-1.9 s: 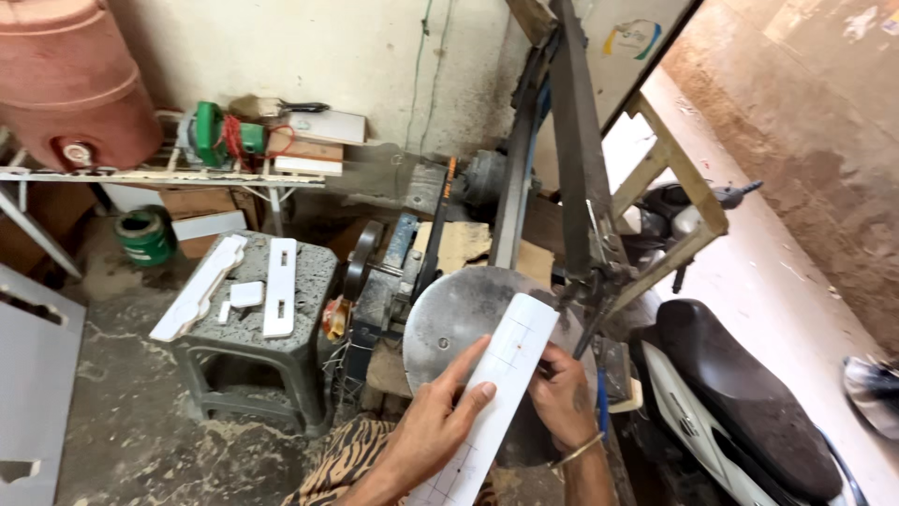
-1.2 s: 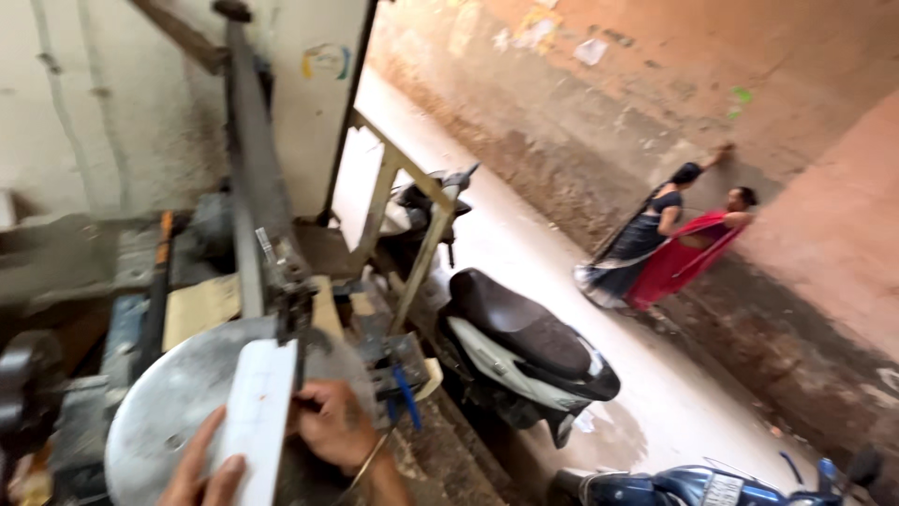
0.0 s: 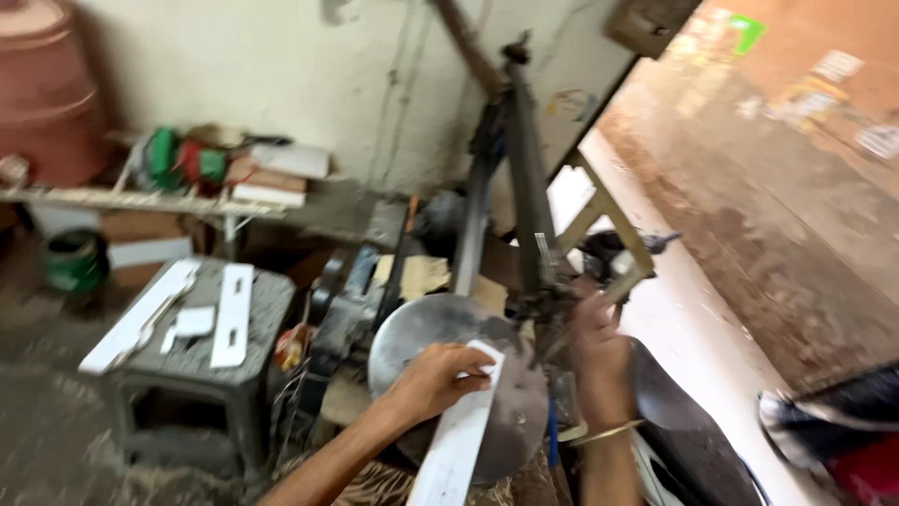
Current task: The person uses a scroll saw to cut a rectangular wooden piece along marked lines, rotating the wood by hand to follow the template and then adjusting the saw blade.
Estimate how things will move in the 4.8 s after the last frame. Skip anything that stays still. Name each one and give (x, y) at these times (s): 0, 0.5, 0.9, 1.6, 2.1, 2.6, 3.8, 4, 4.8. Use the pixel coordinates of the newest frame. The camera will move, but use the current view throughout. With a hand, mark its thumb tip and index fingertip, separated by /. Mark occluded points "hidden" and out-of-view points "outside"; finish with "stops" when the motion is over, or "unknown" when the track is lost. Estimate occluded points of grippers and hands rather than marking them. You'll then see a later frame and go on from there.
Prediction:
white marked wooden strip: (455, 443) (451, 442) (444, 452) (448, 449) (437, 462) (420, 436) (487, 350) (492, 346) (494, 339)
left hand: (485, 385)/(485, 365) (476, 385)/(479, 335) (478, 383)/(486, 342) (480, 382)/(488, 366) (462, 388)/(460, 374) (450, 412)/(449, 368) (471, 436)/(489, 337) (474, 430)/(487, 336) (481, 418)/(494, 332)
right hand: (588, 294)/(572, 291) (548, 191)/(584, 162) (478, 271)/(541, 234) (478, 243)/(549, 202) (446, 385)/(466, 346) (449, 258)/(500, 208) (501, 401)/(512, 371) (567, 392)/(570, 377) (606, 430)/(591, 435)

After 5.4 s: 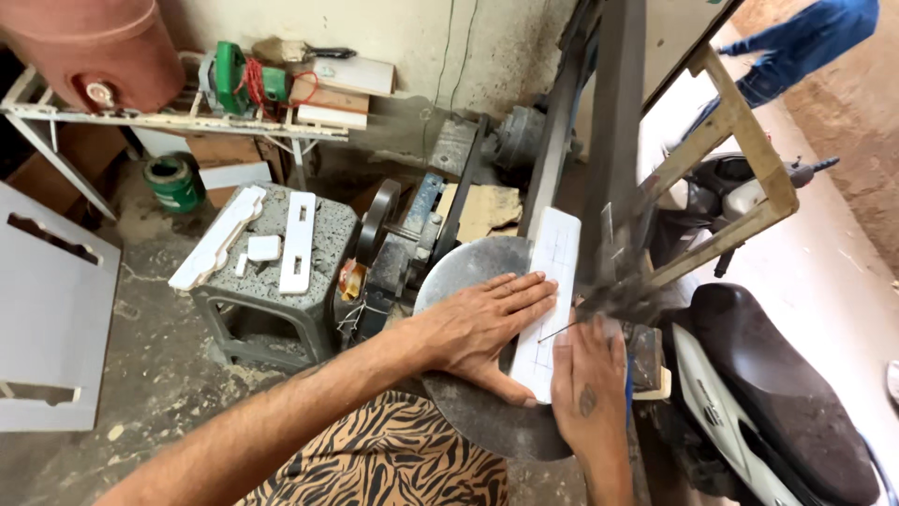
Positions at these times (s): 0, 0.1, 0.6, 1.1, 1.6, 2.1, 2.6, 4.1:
white marked wooden strip: (548, 304) (543, 301) (539, 298) (540, 293) stops
right hand: (563, 340)/(562, 317) (562, 339)/(562, 314) (558, 335)/(562, 304) stops

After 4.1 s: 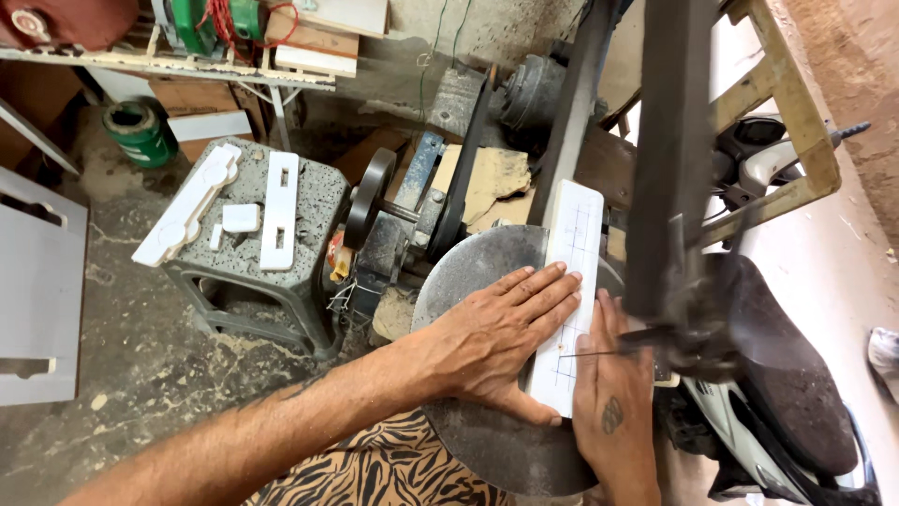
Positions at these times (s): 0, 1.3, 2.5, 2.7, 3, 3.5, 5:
white marked wooden strip: (567, 297) (564, 290) (560, 289) (561, 289) (558, 292) (561, 314) (573, 411)
left hand: (553, 424)/(567, 292) (551, 414)/(563, 287) (551, 413)/(560, 284) (551, 416)/(561, 285) (549, 419)/(560, 289) (550, 432)/(560, 302) (580, 294)/(573, 282)
right hand: (584, 345)/(593, 312) (586, 342)/(594, 309) (584, 336)/(589, 307) (583, 335)/(593, 299) (580, 342)/(587, 309) (584, 356)/(589, 315) (554, 472)/(589, 417)

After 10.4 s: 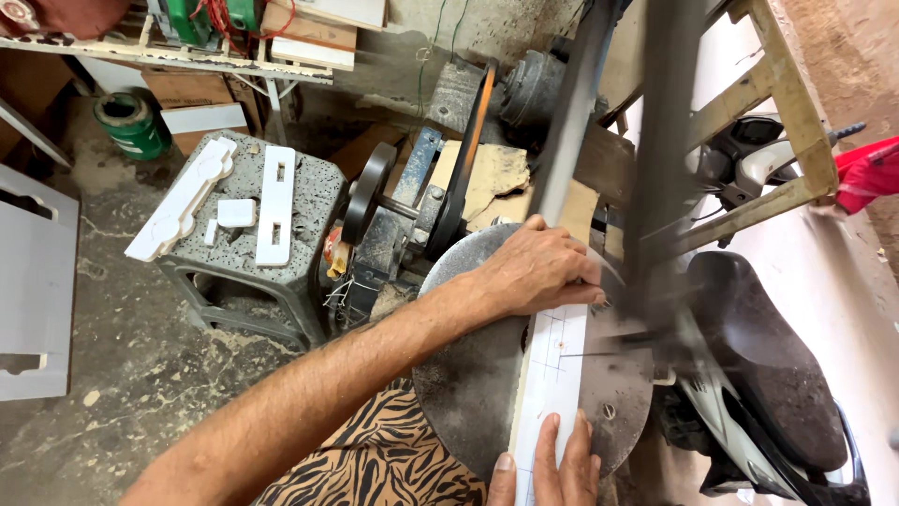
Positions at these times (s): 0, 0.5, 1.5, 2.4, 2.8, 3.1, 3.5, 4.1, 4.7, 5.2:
white marked wooden strip: (551, 396) (548, 394) (546, 392) (555, 389) (558, 387) (560, 383) (574, 387) (579, 373) (573, 369) (573, 365)
left hand: (595, 302)/(583, 289) (593, 297)/(581, 284) (589, 295)/(582, 282) (581, 290)/(577, 278) (580, 287)/(573, 273) (569, 284)/(566, 277) (554, 286)/(552, 274) (517, 321)/(525, 289) (514, 321)/(522, 287) (513, 315)/(523, 283)
right hand: (508, 462)/(553, 421) (507, 457)/(551, 419) (508, 448)/(553, 413) (523, 404)/(584, 387) (535, 404)/(583, 380) (553, 402)/(589, 372) (573, 392)/(600, 360) (588, 363)/(584, 324) (584, 358)/(577, 321) (583, 348)/(576, 314)

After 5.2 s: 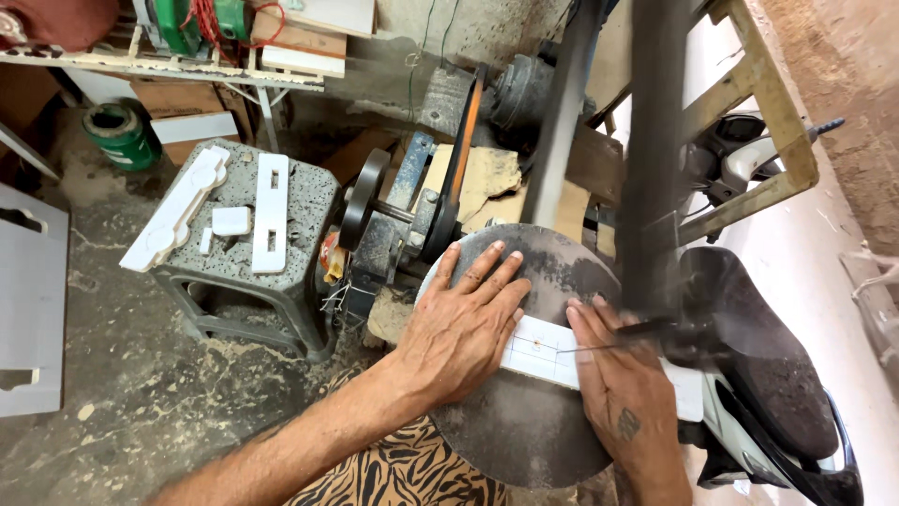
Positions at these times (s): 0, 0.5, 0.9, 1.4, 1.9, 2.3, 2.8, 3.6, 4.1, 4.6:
white marked wooden strip: (573, 360) (572, 357) (574, 354) (573, 353) (573, 352) (578, 349) (576, 349) (560, 334) (555, 326) (559, 319)
left hand: (513, 311)/(522, 280) (515, 311)/(522, 278) (515, 308)/(524, 278) (515, 305)/(522, 275) (516, 306)/(520, 274) (507, 388)/(563, 311) (504, 417)/(551, 315) (542, 438)/(534, 330) (544, 451)/(547, 306) (568, 458)/(545, 310)
right hand: (583, 343)/(575, 309) (585, 343)/(576, 305) (586, 341)/(577, 306) (585, 339)/(575, 303) (585, 351)/(593, 320) (587, 346)/(590, 314) (586, 341)/(590, 296) (564, 313)/(553, 267) (568, 301)/(586, 244) (570, 294)/(579, 245)

